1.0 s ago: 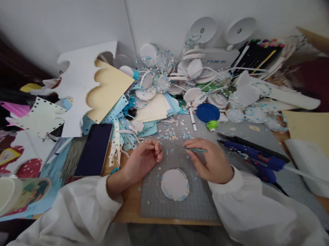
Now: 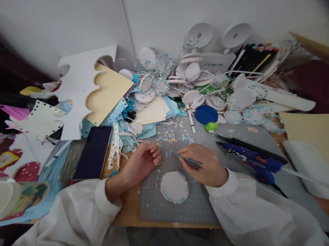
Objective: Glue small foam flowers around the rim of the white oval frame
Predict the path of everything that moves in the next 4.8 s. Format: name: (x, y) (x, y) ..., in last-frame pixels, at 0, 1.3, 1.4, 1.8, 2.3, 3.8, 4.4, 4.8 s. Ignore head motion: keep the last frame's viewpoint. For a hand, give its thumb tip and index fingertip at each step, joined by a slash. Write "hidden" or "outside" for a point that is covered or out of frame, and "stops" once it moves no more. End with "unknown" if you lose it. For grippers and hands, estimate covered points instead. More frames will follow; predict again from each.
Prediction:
teal tweezers: (191, 161) (195, 150) (195, 150) (196, 152) (204, 152) (156, 187) (158, 188) (158, 189)
blue hot glue gun: (256, 159) (256, 159) (256, 159) (256, 159) (256, 159) (254, 153) (202, 146) (203, 146)
left hand: (155, 146)/(151, 154) (171, 164)/(169, 166) (171, 164)/(169, 166) (171, 165)/(169, 167) (171, 162)/(170, 166) (163, 170)/(149, 173) (165, 175)/(151, 176) (166, 175)/(151, 176)
right hand: (182, 158)/(179, 161) (189, 150)/(196, 151) (189, 151)/(196, 151) (189, 153)/(197, 153) (195, 153)/(203, 153) (235, 158)/(256, 159) (197, 153)/(202, 154) (198, 154)/(202, 153)

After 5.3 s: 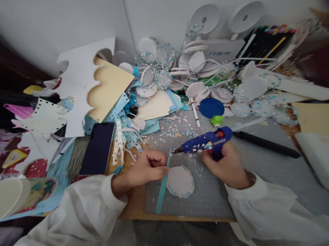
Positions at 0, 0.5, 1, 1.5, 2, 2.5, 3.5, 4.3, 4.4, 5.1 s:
teal tweezers: (163, 184) (163, 185) (164, 183) (164, 181) (170, 181) (211, 155) (220, 144) (211, 147) (209, 147) (206, 145)
blue hot glue gun: (209, 141) (209, 141) (250, 140) (258, 149) stops
white oval frame with decorated rim: (180, 181) (180, 181) (180, 181) (180, 181) (180, 181) (180, 181) (180, 175) (179, 172) stops
left hand: (171, 171)/(156, 173) (171, 171)/(156, 173) (170, 169)/(154, 171) (166, 162)/(154, 167) (168, 159)/(152, 167) (168, 151)/(172, 158) (175, 161)/(173, 163) stops
right hand: (203, 149)/(207, 149) (204, 149)/(208, 149) (232, 146)/(238, 143) (258, 173)/(271, 164) (188, 193)/(174, 182) (193, 154)/(192, 155) (213, 144)/(212, 143) (202, 149)/(201, 148) (200, 148)/(201, 148) (199, 148)/(198, 146)

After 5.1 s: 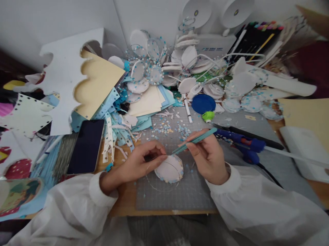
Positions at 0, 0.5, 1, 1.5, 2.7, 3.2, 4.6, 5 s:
teal tweezers: (195, 141) (191, 139) (190, 140) (196, 137) (195, 142) (196, 133) (185, 142) (186, 140)
white oval frame with decorated rim: (169, 168) (169, 169) (168, 169) (169, 169) (168, 169) (169, 170) (171, 160) (173, 162)
left hand: (167, 158)/(165, 158) (167, 158)/(165, 158) (167, 159)/(166, 160) (167, 158)/(165, 158) (167, 158)/(165, 158) (167, 158)/(164, 159) (152, 143)/(162, 145) (150, 159)/(166, 143)
right hand: (188, 143)/(187, 142) (185, 140)/(185, 140) (183, 142)/(185, 142) (190, 136)/(191, 138) (187, 145)/(187, 144) (191, 133)/(191, 132) (179, 152)/(180, 152) (182, 153)/(184, 153)

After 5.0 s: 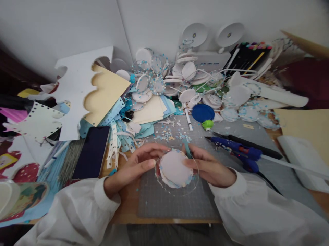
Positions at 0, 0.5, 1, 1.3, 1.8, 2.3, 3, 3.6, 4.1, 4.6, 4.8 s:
teal tweezers: (187, 148) (187, 148) (187, 150) (188, 145) (185, 143) (214, 143) (201, 154) (188, 165) (212, 158) (201, 152) (204, 153)
white oval frame with decorated rim: (176, 168) (175, 167) (174, 167) (174, 161) (172, 161) (173, 176) (171, 178) stops
left hand: (154, 164)/(168, 150) (163, 176)/(168, 152) (165, 175)/(167, 152) (162, 173)/(167, 146) (164, 178)/(166, 146) (169, 199)/(177, 163) (160, 155)/(166, 153) (160, 154)/(164, 158) (150, 146)/(153, 154) (153, 146)/(151, 142) (153, 146)/(153, 142)
right hand: (184, 159)/(185, 160) (183, 159)/(184, 160) (182, 161)/(184, 161) (182, 156)/(182, 155) (182, 150)/(184, 156) (226, 129)/(203, 140) (192, 151)/(188, 149) (183, 170)/(176, 164) (198, 154)/(198, 149) (189, 146)/(194, 147) (191, 146)/(195, 147)

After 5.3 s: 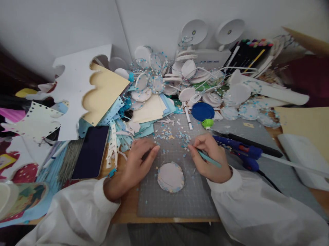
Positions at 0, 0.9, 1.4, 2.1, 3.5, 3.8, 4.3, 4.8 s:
teal tweezers: (205, 156) (205, 157) (191, 178) (193, 178) (183, 202) (177, 203) (152, 175) (145, 182)
blue hot glue gun: (241, 148) (241, 148) (241, 148) (241, 148) (241, 148) (241, 148) (241, 148) (244, 142)
left hand: (158, 148)/(157, 155) (152, 146)/(155, 144) (166, 162)/(168, 158) (164, 158)/(167, 159) (163, 161)/(150, 176) (161, 156)/(153, 174) (157, 150)/(155, 164) (159, 158)/(151, 173)
right hand: (190, 147)/(196, 149) (189, 149)/(195, 147) (181, 169)/(195, 187) (183, 172)/(195, 185) (160, 171)/(161, 175) (157, 169)/(159, 175) (195, 181)/(199, 195) unknown

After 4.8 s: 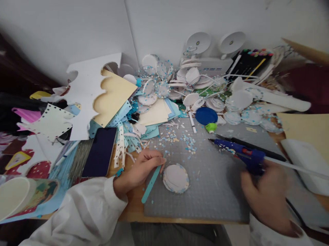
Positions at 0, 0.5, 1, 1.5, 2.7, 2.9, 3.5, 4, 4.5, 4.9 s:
teal tweezers: (153, 180) (153, 183) (154, 184) (155, 185) (154, 185) (155, 184) (156, 184) (160, 183) (160, 182) (202, 151)
blue hot glue gun: (247, 146) (249, 141) (206, 148) (208, 148) (205, 150) (227, 142) (243, 151) stops
left hand: (166, 159)/(158, 172) (167, 163)/(156, 174) (169, 166)/(155, 175) (170, 167)/(154, 174) (170, 167)/(154, 174) (169, 166)/(154, 174) (169, 165)/(160, 176) (167, 160)/(165, 174) (164, 155)/(155, 168) (168, 155)/(168, 164)

